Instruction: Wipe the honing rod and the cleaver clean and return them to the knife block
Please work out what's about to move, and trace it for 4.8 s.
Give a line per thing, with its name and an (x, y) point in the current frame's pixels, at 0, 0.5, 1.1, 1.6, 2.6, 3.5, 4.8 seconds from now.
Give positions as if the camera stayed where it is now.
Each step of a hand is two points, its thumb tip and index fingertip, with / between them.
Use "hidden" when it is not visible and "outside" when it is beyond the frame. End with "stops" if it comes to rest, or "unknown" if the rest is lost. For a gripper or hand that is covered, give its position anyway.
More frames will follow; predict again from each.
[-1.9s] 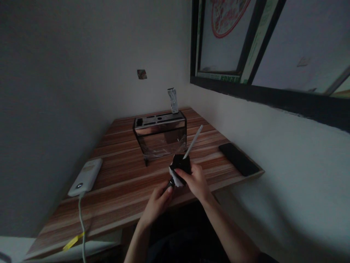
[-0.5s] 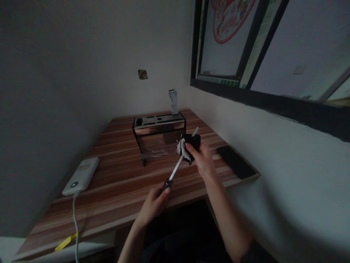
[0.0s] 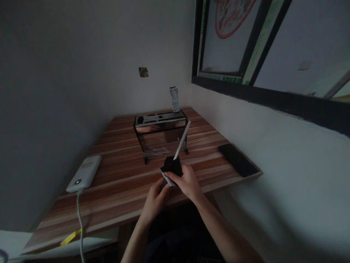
honing rod with black handle: (176, 156) (181, 158) (179, 168) (182, 166) (178, 158) (183, 154) (186, 169)
black and white cloth: (172, 169) (176, 171) (186, 158) (204, 135) (175, 169) (179, 165) (212, 138)
left hand: (170, 184)/(172, 182) (172, 186)/(174, 179) (174, 185)/(175, 187) (175, 187)/(176, 189) (172, 185)/(174, 182) (173, 184)/(175, 184) (177, 188)/(179, 187)
right hand: (165, 173)/(166, 169) (169, 174)/(172, 167) (180, 156)/(181, 158) (201, 131)/(198, 132) (168, 173)/(169, 167) (174, 165)/(175, 164) (211, 133)/(205, 136)

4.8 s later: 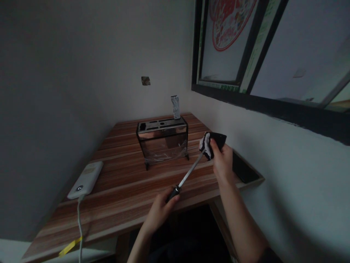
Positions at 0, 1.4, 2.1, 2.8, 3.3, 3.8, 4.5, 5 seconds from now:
honing rod with black handle: (187, 175) (189, 166) (187, 176) (184, 173) (180, 165) (184, 166) (188, 176) (188, 176)
black and white cloth: (212, 144) (183, 178) (206, 153) (196, 154) (177, 176) (180, 176) (208, 151) (211, 146)
right hand: (211, 140)/(206, 143) (178, 178)/(179, 175) (202, 150)/(201, 150) (193, 151)/(190, 153) (171, 179)/(170, 176) (176, 177)/(175, 175) (206, 147)/(203, 147) (211, 142)/(208, 141)

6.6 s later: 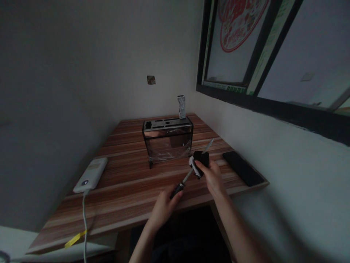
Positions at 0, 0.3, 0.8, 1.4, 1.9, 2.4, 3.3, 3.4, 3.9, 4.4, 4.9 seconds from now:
honing rod with black handle: (189, 174) (192, 174) (191, 176) (186, 166) (191, 165) (191, 174) (184, 166) (185, 166) (189, 165) (187, 174) (192, 175)
black and white cloth: (199, 162) (210, 152) (215, 149) (183, 175) (187, 175) (207, 158) (181, 176) (182, 176) (185, 175) (199, 163) (218, 148)
right hand: (195, 161)/(194, 160) (207, 150)/(206, 149) (215, 145)/(211, 144) (177, 178)/(177, 176) (181, 176)/(181, 174) (203, 155)/(201, 156) (177, 176)/(178, 174) (176, 179)/(176, 174) (180, 176)/(180, 174) (194, 161)/(194, 162) (215, 144)/(215, 143)

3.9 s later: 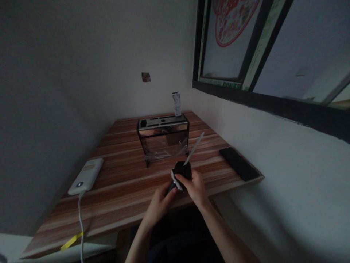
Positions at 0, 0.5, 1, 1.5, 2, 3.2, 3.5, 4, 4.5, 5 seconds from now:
honing rod with black handle: (186, 163) (184, 172) (189, 173) (187, 159) (187, 164) (188, 173) (189, 172) (190, 171) (185, 170) (162, 154)
black and white cloth: (182, 173) (195, 160) (214, 145) (185, 170) (182, 176) (213, 144) (214, 142) (242, 135) (208, 155) (200, 167)
left hand: (176, 189)/(178, 189) (178, 190)/(178, 194) (180, 192)/(180, 194) (177, 189)/(177, 191) (177, 189)/(179, 188) (179, 191)/(180, 193) (179, 191)/(180, 195) (179, 192)/(179, 195) (179, 193)/(178, 190) (154, 180)/(151, 180)
right hand: (176, 174)/(176, 172) (191, 159)/(190, 159) (211, 141)/(211, 140) (179, 170)/(180, 168) (176, 176)/(178, 175) (210, 140)/(210, 140) (212, 138)/(211, 139) (241, 128)/(241, 128) (210, 152)/(210, 149) (202, 162)/(202, 158)

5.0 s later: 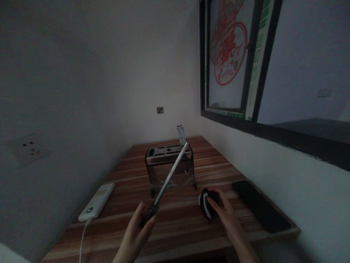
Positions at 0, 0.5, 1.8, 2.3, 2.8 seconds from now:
honing rod with black handle: (165, 184) (116, 118) (152, 114) (157, 117) (154, 116)
black and white cloth: (208, 203) (204, 207) (180, 217) stops
left hand: (154, 214)/(152, 214) (106, 149)/(105, 148) (144, 96)/(141, 96) (150, 98)/(146, 97) (149, 99)/(145, 100)
right hand: (209, 197)/(210, 191) (214, 193)/(205, 197) (191, 159)/(195, 147) (190, 166)/(191, 151) (190, 167)/(191, 151)

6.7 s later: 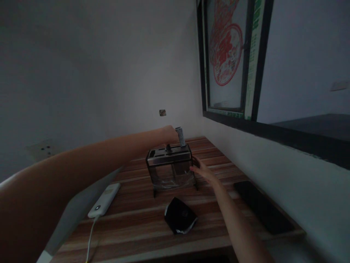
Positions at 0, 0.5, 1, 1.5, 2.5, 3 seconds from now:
left hand: (167, 143)/(171, 144) (168, 146)/(172, 145) (180, 185)/(181, 191) (179, 195)/(180, 201) stops
right hand: (190, 168)/(190, 156) (189, 168)/(189, 156) (192, 165)/(191, 154) (184, 141)/(177, 141) (182, 145)/(183, 151) (181, 140)/(184, 141)

